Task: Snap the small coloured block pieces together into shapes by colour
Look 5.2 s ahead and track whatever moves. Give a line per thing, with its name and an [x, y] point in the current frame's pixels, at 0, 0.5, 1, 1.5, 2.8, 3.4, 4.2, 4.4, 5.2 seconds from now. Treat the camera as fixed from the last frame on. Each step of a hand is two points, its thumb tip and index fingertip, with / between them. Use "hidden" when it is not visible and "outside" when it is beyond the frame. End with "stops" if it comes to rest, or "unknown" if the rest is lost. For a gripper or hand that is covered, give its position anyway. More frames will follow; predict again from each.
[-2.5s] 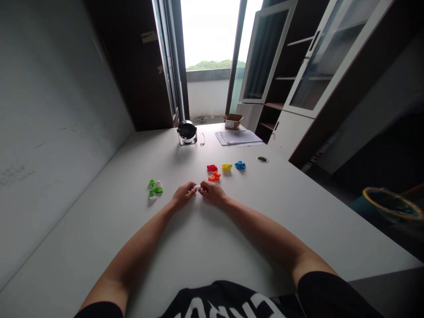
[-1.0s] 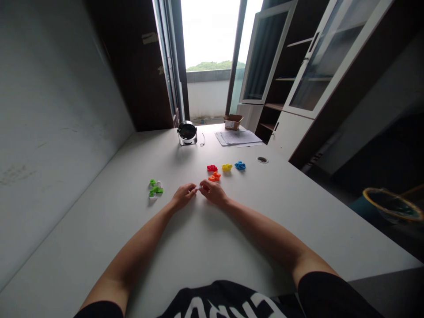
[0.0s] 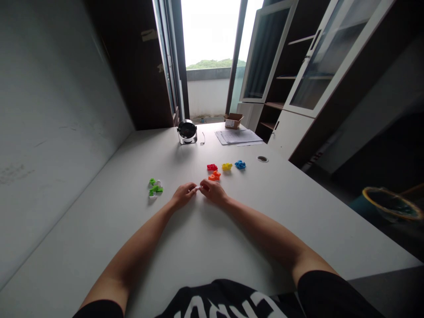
white block piece: [198, 188] [198, 189] [198, 189] [197, 187] [200, 184] [229, 173] [230, 175] stops
white block piece: [159, 193] [159, 193] [159, 193] [159, 193] [159, 193] [159, 193] [159, 193] [159, 193] [186, 188]
left hand: [198, 189]/[198, 191] [197, 190]/[198, 190] [197, 190]/[198, 190] [196, 191]/[198, 187] [196, 190]/[198, 190] [196, 191]/[198, 191] [193, 188]/[195, 189] [183, 182]/[184, 183] [188, 188]/[192, 186]
right hand: [201, 189]/[201, 188] [199, 189]/[202, 190] [199, 189]/[202, 190] [200, 188]/[203, 189] [203, 184]/[205, 185] [229, 172]/[233, 173] [231, 171]/[233, 172] [231, 171]/[231, 172] [198, 193]/[198, 196]

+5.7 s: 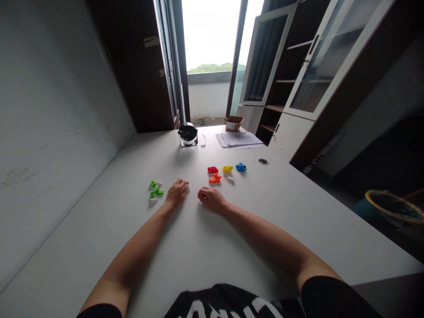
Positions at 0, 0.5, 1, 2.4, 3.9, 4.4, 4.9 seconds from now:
white block piece: [187, 188] [193, 189] [196, 194] stops
left hand: [185, 188]/[189, 185] [189, 193]/[193, 186] [194, 194]/[193, 191] [196, 194]/[197, 195] stops

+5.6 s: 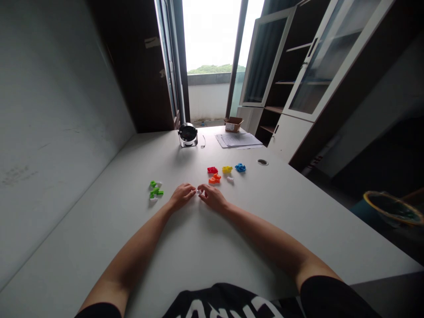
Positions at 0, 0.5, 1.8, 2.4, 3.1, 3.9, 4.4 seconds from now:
white block piece: [198, 192] [197, 192] [196, 194] [198, 194] [208, 179] [233, 176] [230, 177]
right hand: [201, 196]/[198, 191] [201, 196]/[199, 190] [199, 195]/[200, 193] [200, 195]/[200, 191] [210, 181]/[211, 179] [232, 175]/[236, 177] [226, 179]/[230, 175]

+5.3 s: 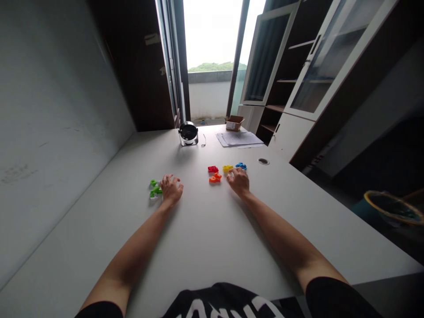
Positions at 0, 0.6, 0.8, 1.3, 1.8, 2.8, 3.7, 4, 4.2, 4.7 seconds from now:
white block piece: [160, 183] [160, 183] [161, 184] [160, 185] [158, 186] [184, 186] [197, 190] stops
left hand: [181, 184]/[180, 182] [181, 186]/[182, 185] [180, 186]/[180, 185] [180, 186]/[180, 184] [177, 185]/[177, 183] [186, 187]/[188, 180] [195, 191]/[196, 191] stops
right hand: [230, 175]/[230, 173] [206, 185]/[205, 187] [199, 195]/[198, 197] [200, 201]/[198, 203] [201, 200]/[198, 202] [203, 194]/[202, 196] [203, 195]/[200, 188] [202, 195]/[200, 189] [202, 195]/[200, 191] [202, 194]/[202, 193]

